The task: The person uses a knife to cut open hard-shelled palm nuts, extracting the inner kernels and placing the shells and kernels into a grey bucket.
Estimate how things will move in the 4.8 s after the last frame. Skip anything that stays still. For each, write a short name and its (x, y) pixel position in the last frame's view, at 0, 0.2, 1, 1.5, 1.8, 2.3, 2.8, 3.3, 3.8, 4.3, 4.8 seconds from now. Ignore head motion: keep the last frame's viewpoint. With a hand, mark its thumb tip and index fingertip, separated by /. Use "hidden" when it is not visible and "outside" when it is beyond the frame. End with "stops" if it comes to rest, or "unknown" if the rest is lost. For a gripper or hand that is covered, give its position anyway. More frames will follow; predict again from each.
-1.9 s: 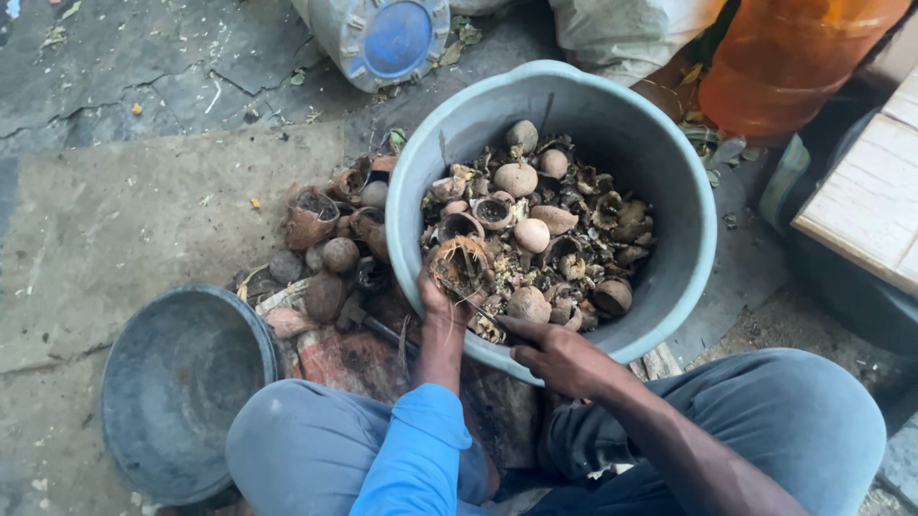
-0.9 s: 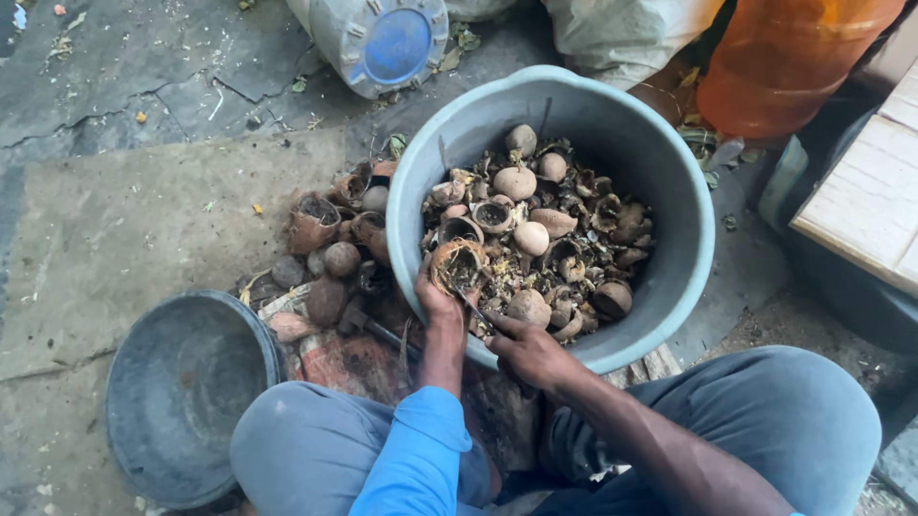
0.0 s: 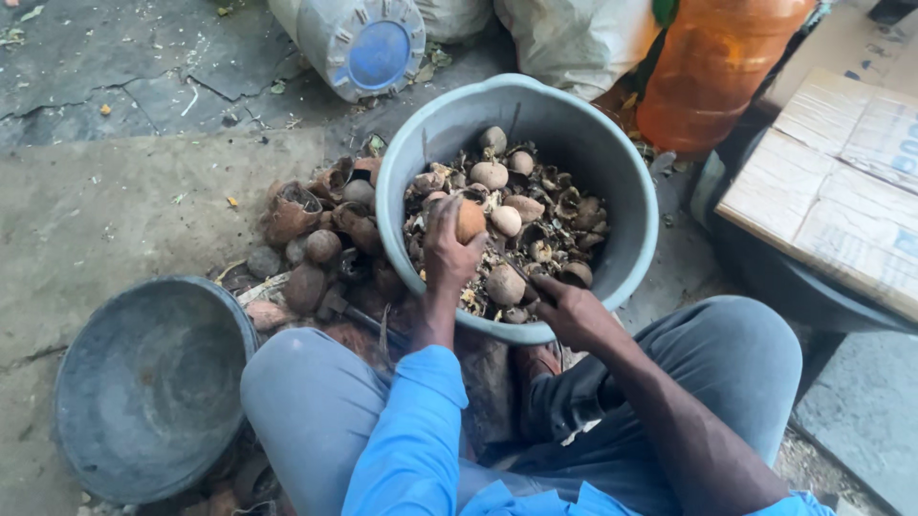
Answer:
broken orange-brown nut shell: (466, 221) (441, 214) (432, 247) (441, 245) (438, 246) (456, 246) (442, 246) (436, 246) (445, 249) (431, 249) (442, 246)
dark-bladed knife: (528, 281) (529, 266) (512, 292) (500, 305) (498, 305) (502, 304) (481, 300) (495, 303) (484, 304) (467, 300) (476, 301)
left hand: (490, 231)/(460, 189) (449, 196)/(409, 185) (395, 223)/(422, 207) (410, 226)/(429, 211) (406, 230)/(424, 213) (432, 225)/(444, 214) (414, 221)/(429, 217) (405, 226)/(427, 211) (422, 230)/(442, 221) (396, 234)/(416, 219) (417, 229)/(429, 216)
right hand: (535, 305)/(534, 276) (538, 300)/(540, 272) (533, 321)/(538, 303) (519, 336)/(526, 315) (518, 336)/(524, 313) (521, 335)/(531, 323) (491, 315)/(500, 315) (510, 328)/(518, 322) (501, 328)/(509, 332) (478, 313)/(473, 326) (486, 316)/(491, 325)

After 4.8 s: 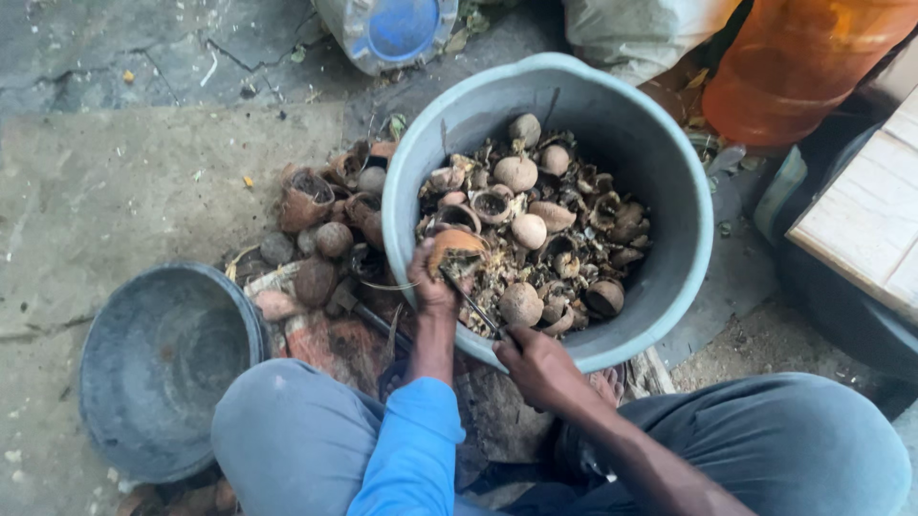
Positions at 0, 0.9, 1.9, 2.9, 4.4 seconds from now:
dark-bladed knife: (488, 321) (488, 313) (504, 325) (496, 322) (513, 321)
right hand: (496, 342)/(503, 347) (499, 333)/(502, 347) (520, 345)/(524, 336) (511, 340)/(517, 332) (524, 350)/(542, 343)

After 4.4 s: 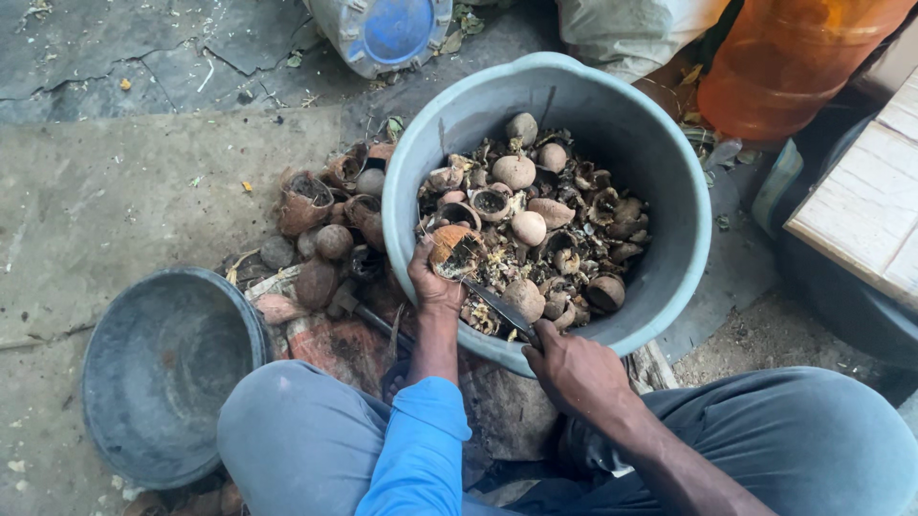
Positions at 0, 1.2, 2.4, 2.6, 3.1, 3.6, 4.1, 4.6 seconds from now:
dark-bladed knife: (515, 318) (502, 321) (512, 313) (506, 310) (522, 319) (528, 325) (519, 327) (496, 314)
left hand: (426, 232)/(446, 214) (429, 238)/(449, 218) (452, 230)/(451, 213) (437, 224)/(442, 212) (435, 228)/(452, 216) (445, 231)/(456, 219) (462, 238)/(468, 224) (448, 235)/(458, 228)
right hand: (527, 347)/(544, 340) (519, 349)/(527, 346) (516, 327)/(529, 324) (518, 337)/(533, 327) (543, 355)/(554, 343) (545, 355)/(555, 338) (535, 351)/(552, 348) (504, 335)/(521, 334)

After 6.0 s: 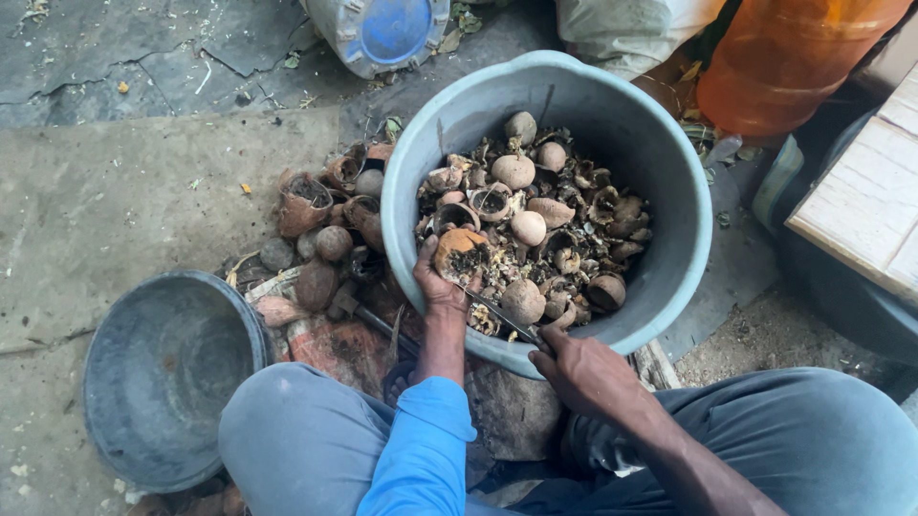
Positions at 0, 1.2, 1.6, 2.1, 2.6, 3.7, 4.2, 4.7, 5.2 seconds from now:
left hand: (430, 231)/(451, 218) (440, 225)/(470, 216) (443, 227)/(472, 222) (428, 228)/(446, 219) (459, 231)/(445, 225) (411, 238)/(445, 216) (439, 238)/(469, 223) (448, 236)/(475, 234) (434, 231)/(459, 222)
right hand: (534, 352)/(542, 342) (540, 356)/(550, 341) (531, 353)/(541, 340) (508, 339)/(513, 318) (526, 331)/(536, 333) (541, 365)/(537, 322) (549, 367)/(545, 328) (532, 368)/(526, 336) (532, 359)/(527, 321)

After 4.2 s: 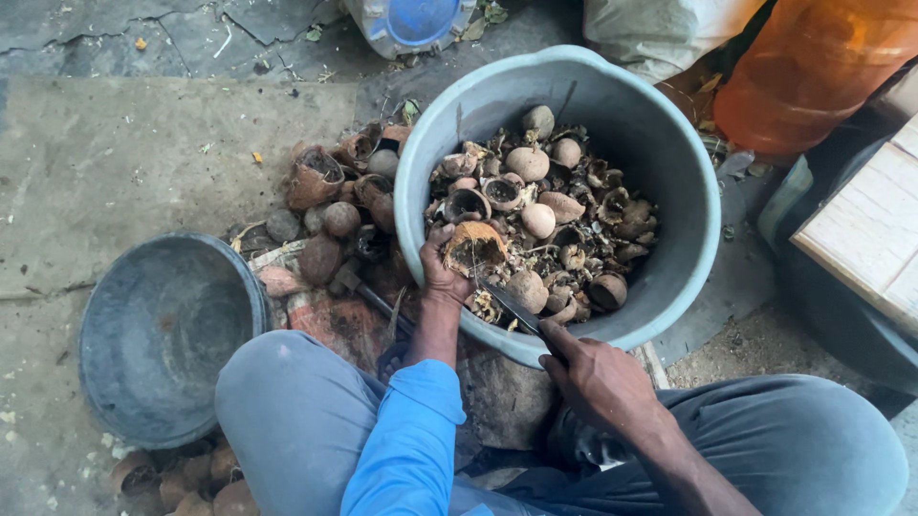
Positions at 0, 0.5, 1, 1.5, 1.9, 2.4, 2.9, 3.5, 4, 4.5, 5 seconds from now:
dark-bladed knife: (525, 317) (510, 320) (513, 317) (508, 315) (501, 316) (503, 317) (493, 313) (501, 307) (489, 309) (499, 310) (491, 308)
left hand: (448, 223)/(479, 211) (456, 223)/(483, 223) (442, 217)/(468, 210) (454, 219)/(483, 220) (445, 216)/(465, 211) (430, 222)/(454, 204) (436, 216)/(452, 207) (435, 220)/(461, 206) (443, 215)/(456, 208) (439, 218)/(465, 208) (428, 223)/(450, 207)
right hand: (545, 359)/(544, 321) (528, 359)/(524, 328) (529, 350)/(527, 313) (530, 357)/(529, 334) (514, 337)/(513, 313) (522, 357)/(523, 324) (510, 355)/(512, 327) (522, 349)/(523, 319) (492, 326)/(493, 303) (515, 335)/(514, 309) (508, 331)/(504, 312)

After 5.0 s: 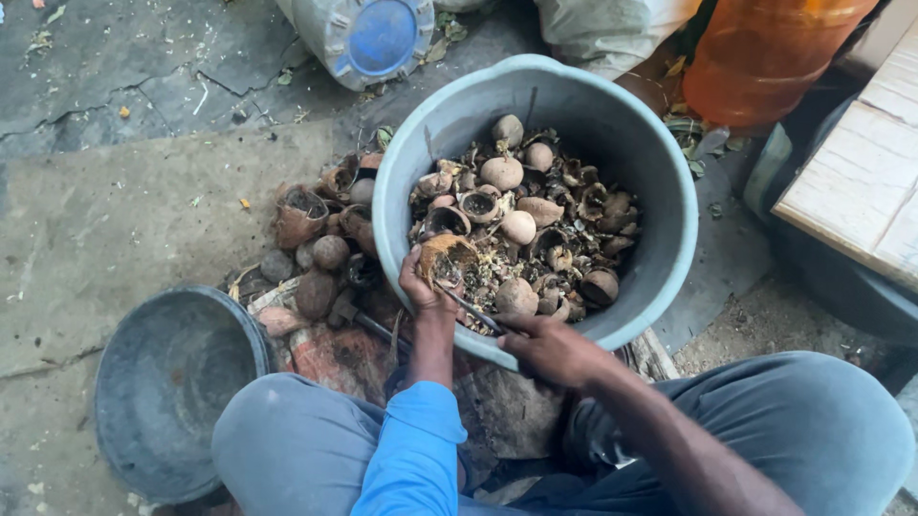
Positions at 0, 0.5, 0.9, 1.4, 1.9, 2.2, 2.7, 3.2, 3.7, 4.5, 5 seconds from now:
broken orange-brown nut shell: (446, 261) (486, 264) (441, 257) (451, 266) (453, 261) (451, 260) (442, 262) (446, 264) (435, 257) (451, 253) (454, 263)
dark-bladed knife: (485, 318) (486, 345) (520, 286) (482, 323) (480, 322) (481, 316) (496, 307) (474, 323) (474, 317) (515, 313) (499, 324)
left hand: (413, 243)/(433, 225) (481, 247)/(477, 234) (409, 234)/(419, 217) (428, 251)/(442, 231) (440, 250)/(443, 237) (445, 244)/(449, 238) (409, 243)/(427, 226) (424, 250)/(436, 233) (405, 249)/(420, 231) (403, 236)/(429, 223) (419, 242)/(444, 220)
right hand: (503, 340)/(499, 321) (491, 349)/(483, 332) (537, 319)/(538, 326) (503, 334)/(515, 348) (493, 340)/(512, 343) (493, 330)/(514, 334) (518, 327)/(532, 333) (488, 341)/(500, 368) (492, 339)/(496, 367) (519, 330)/(528, 314) (514, 363)/(512, 323)

